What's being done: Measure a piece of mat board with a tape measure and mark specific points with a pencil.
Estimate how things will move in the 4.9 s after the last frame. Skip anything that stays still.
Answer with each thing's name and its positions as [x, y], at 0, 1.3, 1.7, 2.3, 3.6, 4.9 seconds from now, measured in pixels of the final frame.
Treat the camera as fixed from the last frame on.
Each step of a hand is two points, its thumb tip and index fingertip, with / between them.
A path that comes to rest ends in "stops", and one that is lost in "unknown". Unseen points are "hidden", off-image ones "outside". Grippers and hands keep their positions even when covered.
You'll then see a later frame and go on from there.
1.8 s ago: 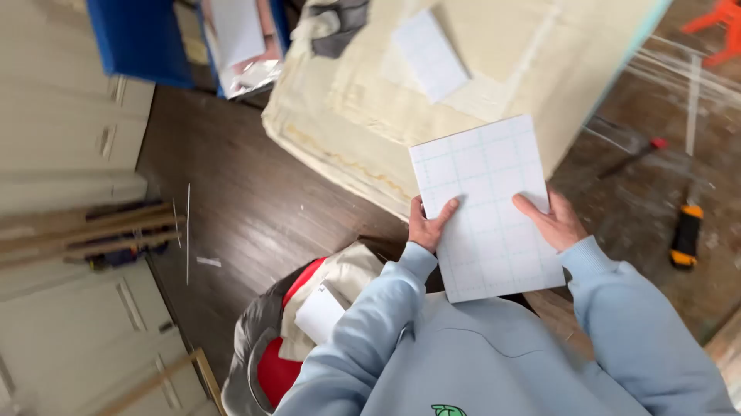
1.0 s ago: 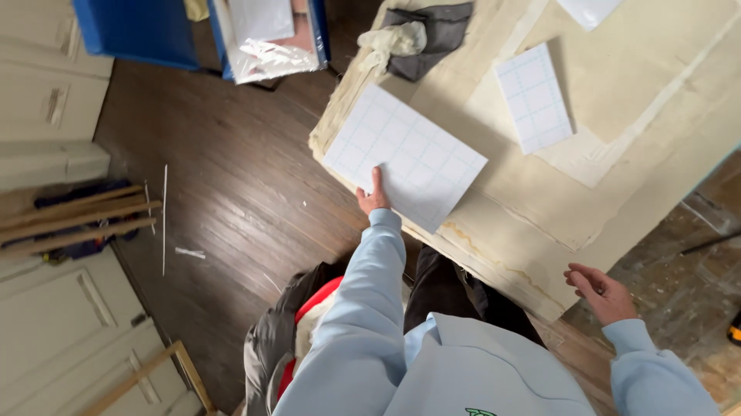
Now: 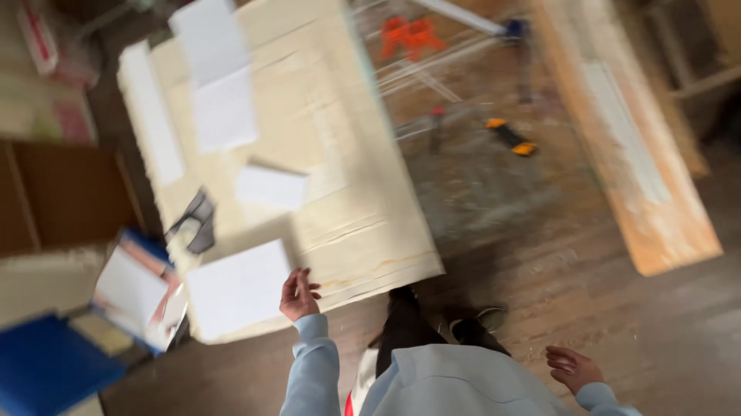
left hand: [299, 274]/[296, 270] outside outside outside outside outside

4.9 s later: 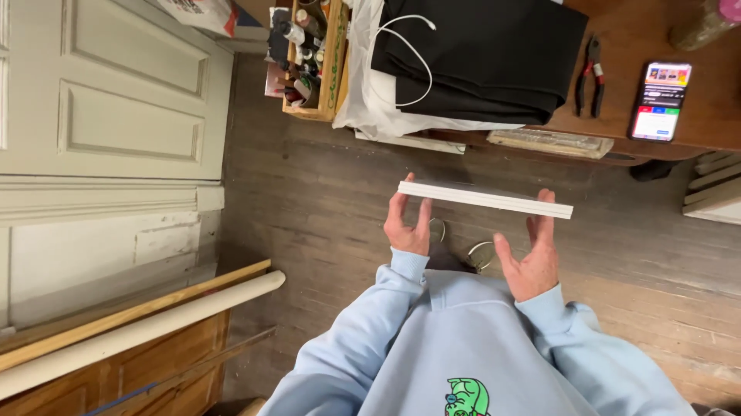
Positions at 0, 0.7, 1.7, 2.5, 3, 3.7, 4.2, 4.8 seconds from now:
long gridded white mat board: [484, 202] [442, 203] [460, 195] [468, 180] [475, 180] [452, 176] [453, 174] [456, 171]
long gridded white mat board: [484, 196] [444, 198] [461, 191] [468, 174] [476, 175] [454, 172] [455, 170] [458, 166]
left hand: [427, 201]/[409, 181] [417, 201]/[401, 181] [412, 197]/[400, 181] [417, 197]/[391, 171] [462, 200]/[482, 180] [466, 196]/[483, 184] [468, 194]/[483, 182] [468, 186]/[484, 174]
right hand: [498, 236]/[549, 191] [503, 236]/[543, 198] [511, 230]/[533, 195] [523, 208]/[499, 180] [526, 207]/[500, 175] [526, 212]/[505, 187] [523, 209]/[502, 186] [524, 204]/[504, 179]

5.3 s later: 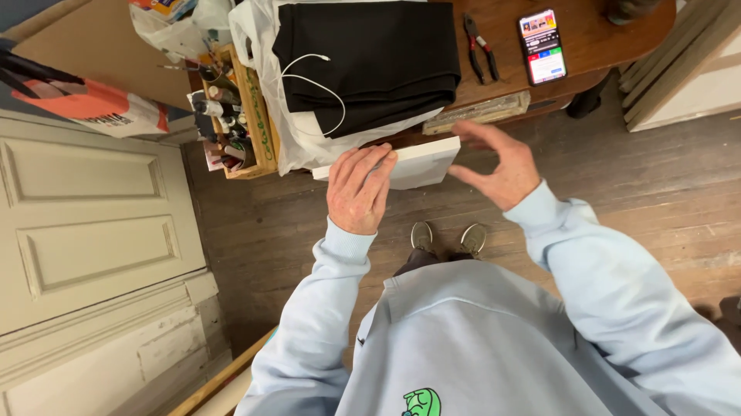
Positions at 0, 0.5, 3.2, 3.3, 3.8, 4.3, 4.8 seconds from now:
long gridded white mat board: [408, 165] [406, 164] [436, 182] [438, 170] [483, 178] [542, 188] [592, 186]
long gridded white mat board: [408, 159] [406, 158] [434, 177] [436, 165] [482, 172] [541, 181] [592, 176]
left hand: [388, 169]/[393, 152] [387, 165]/[390, 152] [440, 195]/[428, 165] [448, 183]/[432, 145] [621, 86]/[577, 27] [489, 222]/[482, 196] [452, 227]/[447, 199]
right hand: [452, 170]/[460, 118] [434, 167]/[428, 141] unknown

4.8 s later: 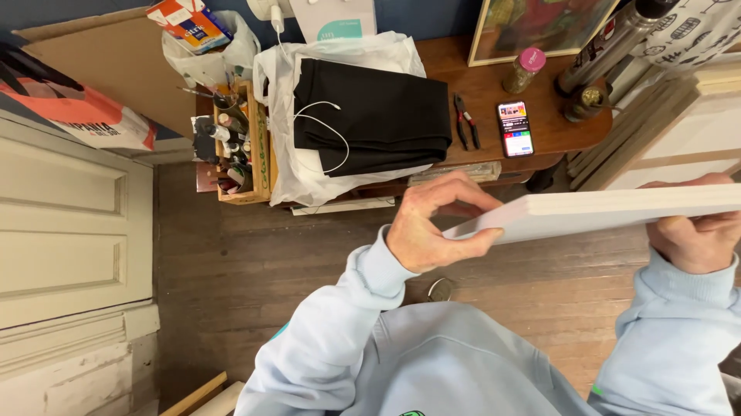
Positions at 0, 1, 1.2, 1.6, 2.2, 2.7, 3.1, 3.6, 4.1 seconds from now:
long gridded white mat board: [602, 214] [446, 198] [454, 199] [441, 210] [448, 223] [460, 228] [485, 236] [508, 247] [542, 248]
long gridded white mat board: [602, 206] [448, 191] [456, 192] [442, 204] [448, 217] [460, 222] [485, 231] [508, 240] [540, 240]
left hand: [494, 234]/[492, 208] [447, 193]/[476, 141] [452, 202]/[476, 165] [446, 222]/[457, 189] [448, 232]/[444, 209] [459, 238]/[455, 214] [479, 244]/[472, 221] [446, 245]/[446, 221] [487, 255]/[485, 236]
right hand: [663, 215]/[679, 200] [482, 218]/[489, 192] [478, 220]/[484, 194] [471, 231]/[473, 204] [476, 241]/[478, 219] [487, 246]/[489, 223] [484, 251]/[493, 226] [521, 257]/[530, 238] [566, 256]/[567, 233]

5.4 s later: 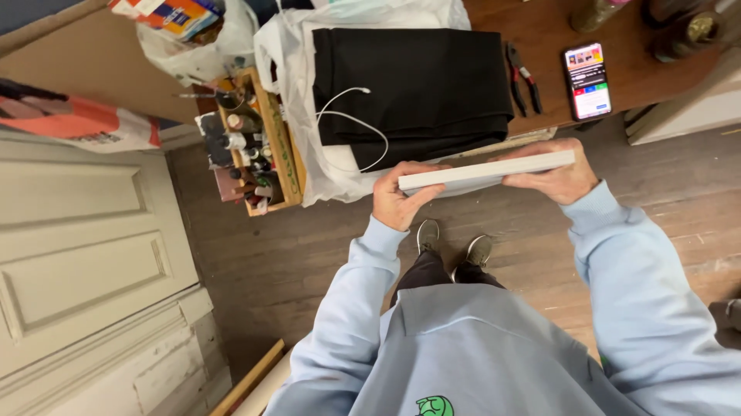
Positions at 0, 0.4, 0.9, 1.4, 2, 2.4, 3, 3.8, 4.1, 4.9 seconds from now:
long gridded white mat board: [484, 176] [468, 141] [474, 123] [482, 122] [479, 125] [476, 130] [482, 122] [495, 126] [494, 130] [493, 140]
long gridded white mat board: [484, 170] [461, 139] [468, 123] [483, 122] [479, 124] [470, 129] [464, 124] [468, 121] [467, 123] [467, 113]
left hand: [442, 186]/[434, 173] [434, 140]/[427, 126] [440, 118]/[433, 103] [455, 113]/[432, 101] [453, 117]/[433, 102] [448, 118]/[431, 101] [440, 118]/[432, 84] [435, 121]/[445, 94] [433, 124]/[445, 97] [431, 141]/[443, 112]
right hand: [506, 180]/[504, 160] [503, 134]/[501, 115] [518, 111]/[529, 81] [514, 105]/[545, 77] [514, 103]/[539, 81] [511, 104]/[532, 77] [534, 112]/[582, 43] [538, 230]/[549, 216] [541, 244]/[549, 232] [543, 255]/[550, 241]

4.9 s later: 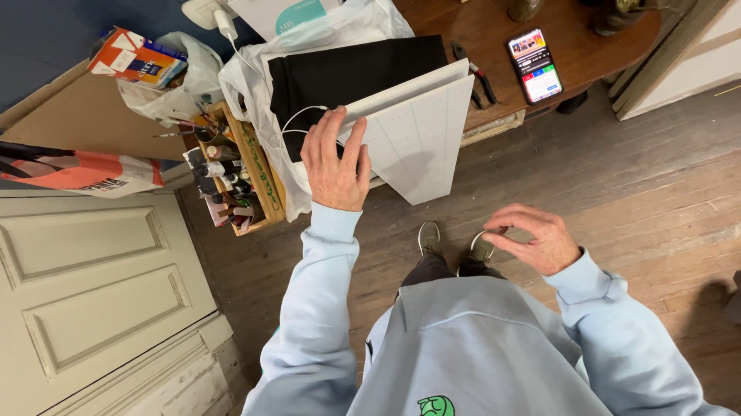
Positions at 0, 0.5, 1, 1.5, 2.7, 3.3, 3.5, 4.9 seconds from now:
long gridded white mat board: [415, 139] [445, 221] [602, 331] outside outside outside outside outside
left hand: [362, 147]/[361, 120] [403, 244]/[396, 218] [542, 322]/[553, 314] outside outside outside outside outside
right hand: [487, 238]/[491, 225] [526, 228]/[554, 183] [585, 352]/[603, 324] outside outside outside outside unknown

